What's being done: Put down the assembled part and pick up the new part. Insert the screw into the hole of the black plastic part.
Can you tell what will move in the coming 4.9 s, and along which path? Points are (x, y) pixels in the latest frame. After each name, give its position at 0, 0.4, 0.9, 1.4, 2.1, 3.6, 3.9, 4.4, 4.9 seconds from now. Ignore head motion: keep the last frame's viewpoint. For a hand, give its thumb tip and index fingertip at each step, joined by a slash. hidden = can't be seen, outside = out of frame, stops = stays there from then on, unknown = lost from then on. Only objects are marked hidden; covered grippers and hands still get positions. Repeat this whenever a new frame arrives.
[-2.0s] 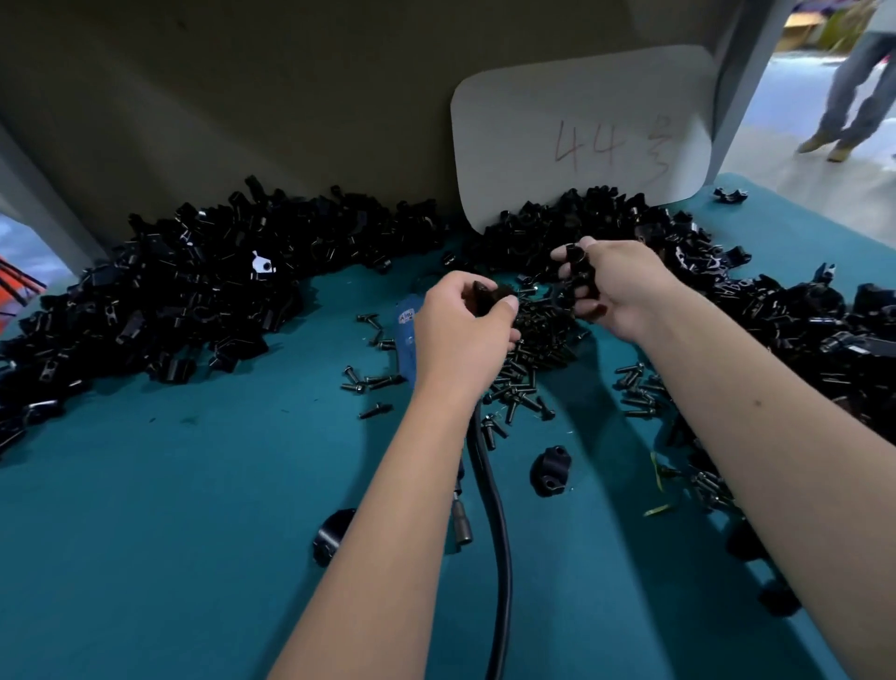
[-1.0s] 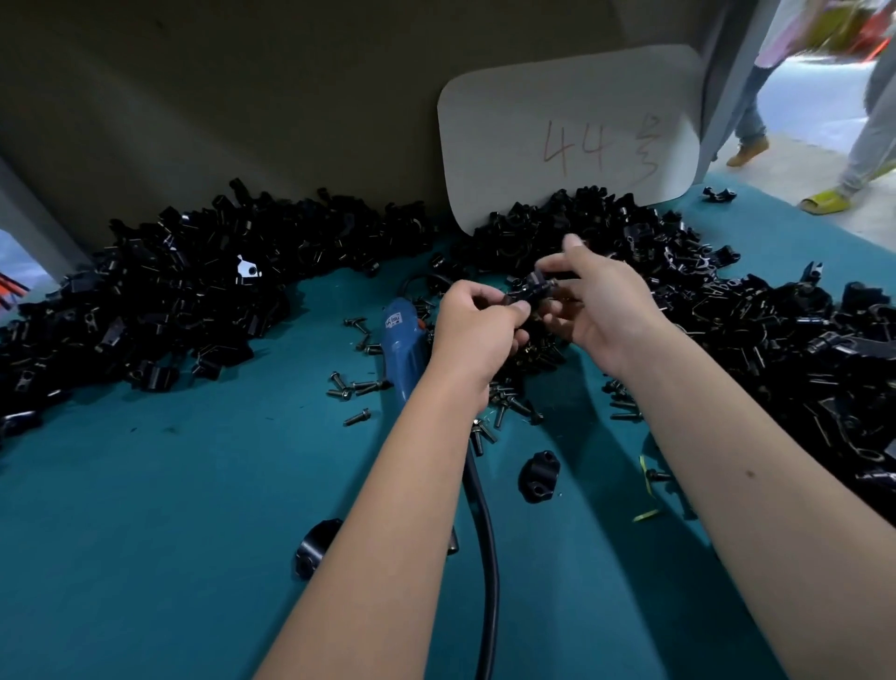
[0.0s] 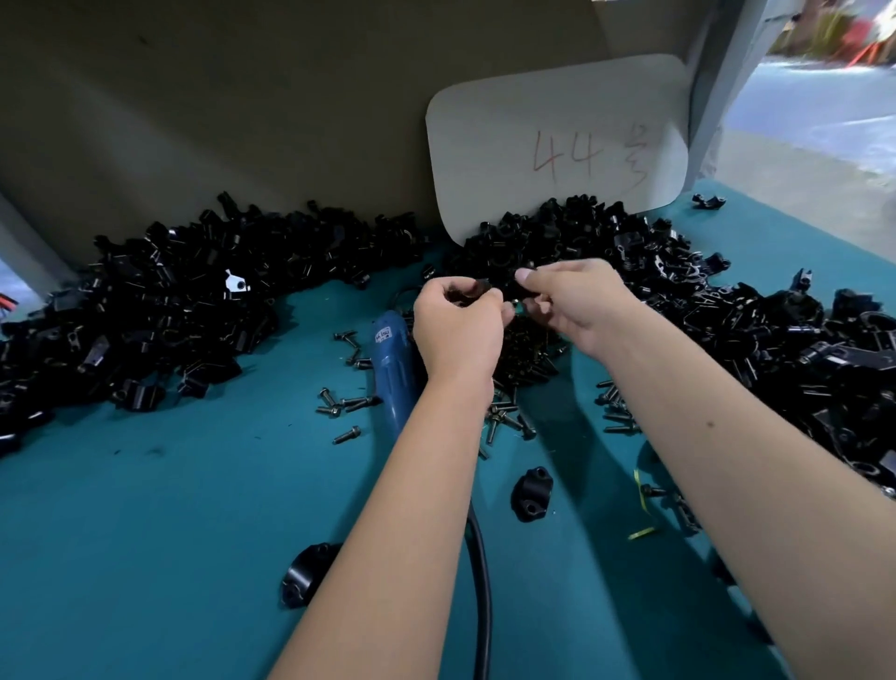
black plastic clamp half: (473, 292) (481, 302) (478, 297) (350, 363) (361, 368) (387, 372) (394, 373) (402, 369) (370, 379)
black plastic clamp half: hidden hidden hidden (397, 327) (370, 348) (378, 348) (382, 350) (402, 354) (375, 352)
small dark screw: hidden hidden hidden hidden hidden (422, 315) (387, 335) (369, 342) (352, 348)
left hand: (492, 297)/(478, 286) (495, 315)/(499, 301) (495, 304)/(480, 281) (378, 370)/(349, 337) (379, 374)/(364, 345) (383, 359)/(377, 352) (392, 367)/(380, 356) (411, 371)/(396, 357) (357, 350)/(362, 360)
right hand: (514, 278)/(521, 277) (561, 298)/(545, 257) (523, 256)/(539, 261) (401, 351)/(380, 301) (387, 377)/(370, 335) (429, 331)/(426, 319) (389, 341)/(400, 339) (398, 329)/(435, 367) (472, 411)/(476, 405)

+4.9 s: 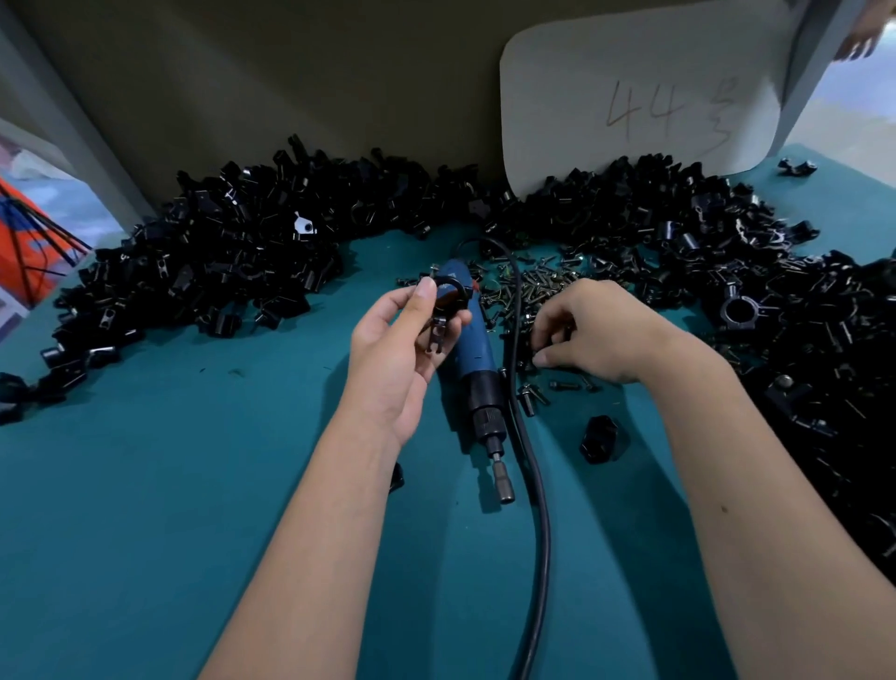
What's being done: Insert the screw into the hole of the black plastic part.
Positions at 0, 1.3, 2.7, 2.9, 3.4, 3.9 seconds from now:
black plastic clamp half: (442, 317) (451, 325) (458, 326) (456, 327) (453, 328) (442, 330)
small dark screw: (536, 353) (476, 269) (481, 285) stops
left hand: (433, 287)/(437, 297) (458, 299)/(452, 298) (457, 297)/(454, 296) (452, 297)/(449, 295) (446, 297)/(460, 298) (438, 289)/(465, 297)
right hand: (534, 361)/(540, 354) (475, 278)/(483, 273) (467, 277)/(494, 291) (482, 267)/(490, 290) (470, 273)/(496, 296) (473, 270)/(470, 290)

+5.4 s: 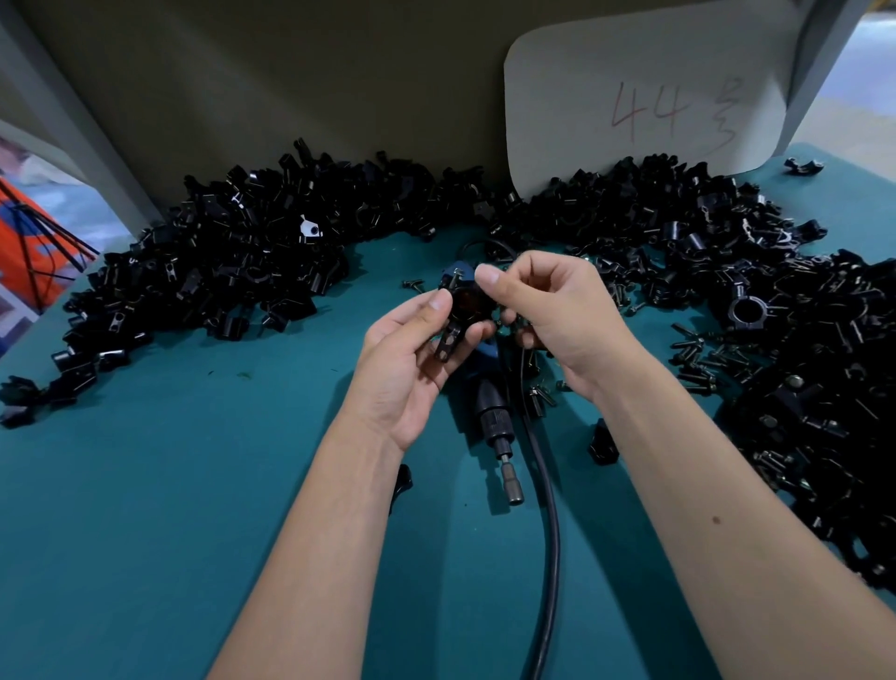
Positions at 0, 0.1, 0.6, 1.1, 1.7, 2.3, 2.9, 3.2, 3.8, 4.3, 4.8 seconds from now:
black plastic clamp half: (455, 325) (460, 325) (469, 321) (478, 319) (466, 311) (468, 315) (466, 316) (467, 318) (457, 322) (450, 326) (437, 316)
black plastic clamp half: (468, 294) (469, 292) (461, 288) (465, 287) (456, 286) (454, 288) (456, 295) (460, 298) (457, 292) (459, 291) (438, 302)
left hand: (449, 298)/(471, 296) (455, 300)/(472, 295) (469, 303)/(464, 290) (473, 303)/(469, 286) (465, 305)/(459, 283) (462, 308)/(460, 292) (467, 317)/(462, 296) (468, 319)/(462, 300) (452, 306)/(461, 293) (448, 305)/(460, 295) (427, 281)/(433, 312)
right hand: (479, 272)/(506, 300) (478, 268)/(473, 273) (473, 276)/(470, 274) (472, 267)/(479, 284) (467, 272)/(484, 295) (467, 277)/(472, 293) (467, 281)/(483, 326) (478, 270)/(501, 314) (483, 277)/(508, 315) (479, 251)/(531, 321) (417, 328)/(451, 319)

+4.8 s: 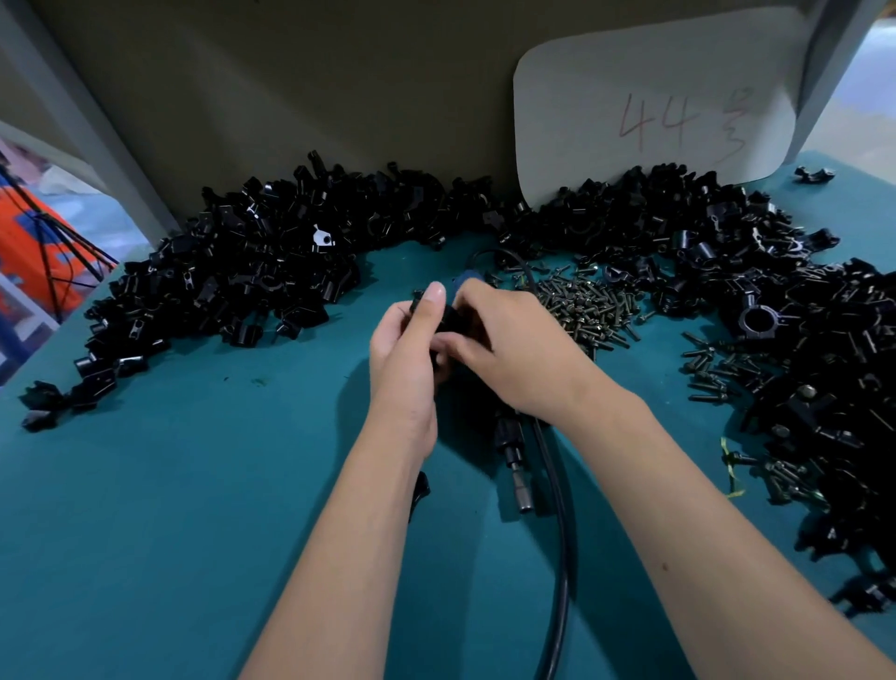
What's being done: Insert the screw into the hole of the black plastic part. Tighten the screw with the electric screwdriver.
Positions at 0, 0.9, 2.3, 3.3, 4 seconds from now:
blue electric screwdriver: (498, 407) (487, 374) (682, 236) (670, 231) (687, 232)
black plastic clamp half: (448, 325) (410, 360) (460, 369) (454, 370) (453, 367)
black plastic clamp half: (449, 311) (417, 335) (451, 346) (445, 345) (443, 345)
left hand: (439, 291)/(444, 321) (412, 317)/(411, 340) (476, 355)/(450, 375) (473, 355)/(448, 366) (468, 354)/(445, 366)
right hand: (428, 337)/(462, 328) (459, 360)/(507, 343) (651, 181)/(660, 208) (627, 189)/(640, 211) (633, 193)/(640, 217)

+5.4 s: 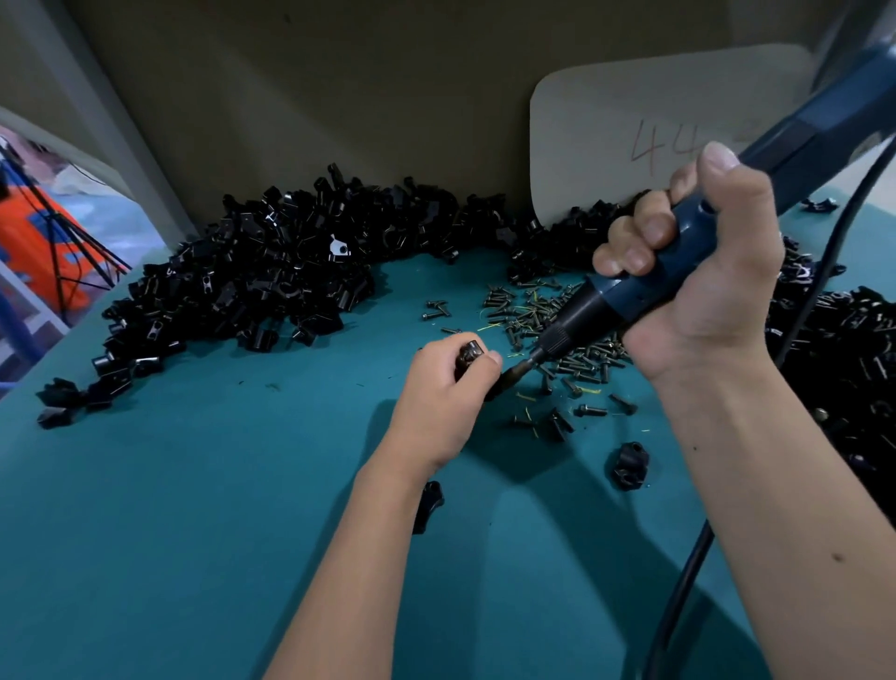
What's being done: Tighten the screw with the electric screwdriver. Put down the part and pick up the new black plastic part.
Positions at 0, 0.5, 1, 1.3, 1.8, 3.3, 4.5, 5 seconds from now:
blue electric screwdriver: (707, 224) (721, 242) (721, 261) (703, 268) (705, 267) (708, 265) (563, 323) (517, 377)
black plastic clamp half: (470, 365) (486, 357) (484, 374) (483, 377) (487, 374) (491, 372) (407, 359) (436, 336)
black plastic clamp half: (469, 351) (486, 342) (489, 365) (486, 368) (490, 364) (489, 362) (415, 338) (445, 312)
left hand: (497, 355)/(469, 385) (522, 340)/(488, 374) (537, 372)/(473, 383) (518, 380)/(514, 364) (535, 371)/(514, 392) (517, 367)/(488, 393) (399, 331)/(418, 347) (421, 307)/(433, 323)
right hand: (690, 163)/(687, 208) (715, 164)/(711, 203) (778, 216)/(753, 259) (720, 197)/(708, 241) (700, 209)/(705, 242) (703, 208)/(706, 247) (536, 303)/(559, 283) (490, 331)/(519, 335)

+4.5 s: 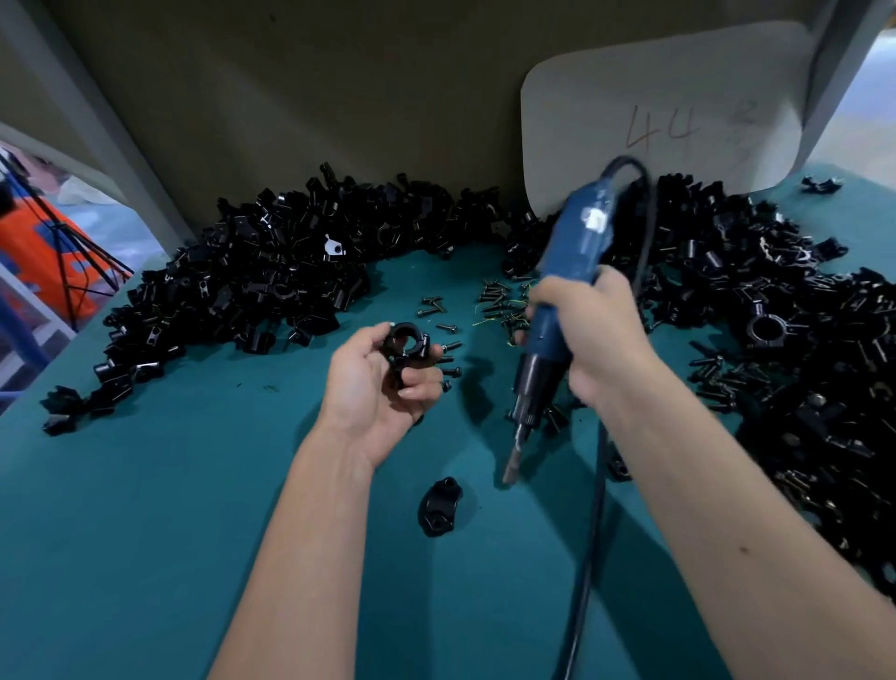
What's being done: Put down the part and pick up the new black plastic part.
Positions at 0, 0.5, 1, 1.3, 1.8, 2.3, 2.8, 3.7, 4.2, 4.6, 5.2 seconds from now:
blue electric screwdriver: (553, 315) (509, 371) (540, 395) stops
black plastic clamp half: (400, 356) (428, 332) hidden hidden hidden hidden hidden hidden hidden hidden hidden
black plastic clamp half: (407, 335) (435, 308) hidden hidden hidden hidden hidden hidden hidden hidden hidden
black plastic clamp half: hidden hidden hidden hidden hidden hidden (451, 314) (535, 292) (512, 286) (509, 285) (485, 309)
black plastic clamp half: hidden hidden hidden hidden hidden hidden (301, 323) (444, 322) (460, 318) (434, 321) (472, 332)
left hand: (392, 329)/(410, 344) (412, 304)/(424, 320) (757, 248)/(745, 267) outside (654, 318)/(635, 288) (526, 260)/(525, 242) (331, 344)/(318, 324) (467, 330)/(442, 297) (466, 318)/(473, 290) (460, 337)/(428, 296) (499, 330)/(488, 314)
right hand: (527, 296)/(551, 276) (483, 325)/(512, 328) (769, 231)/(793, 264) outside (698, 300)/(669, 291) (670, 270)/(664, 281) (470, 315)/(426, 289) (513, 285)/(561, 299) (502, 309)/(505, 286) (510, 313)/(508, 268) (495, 328)/(484, 292)

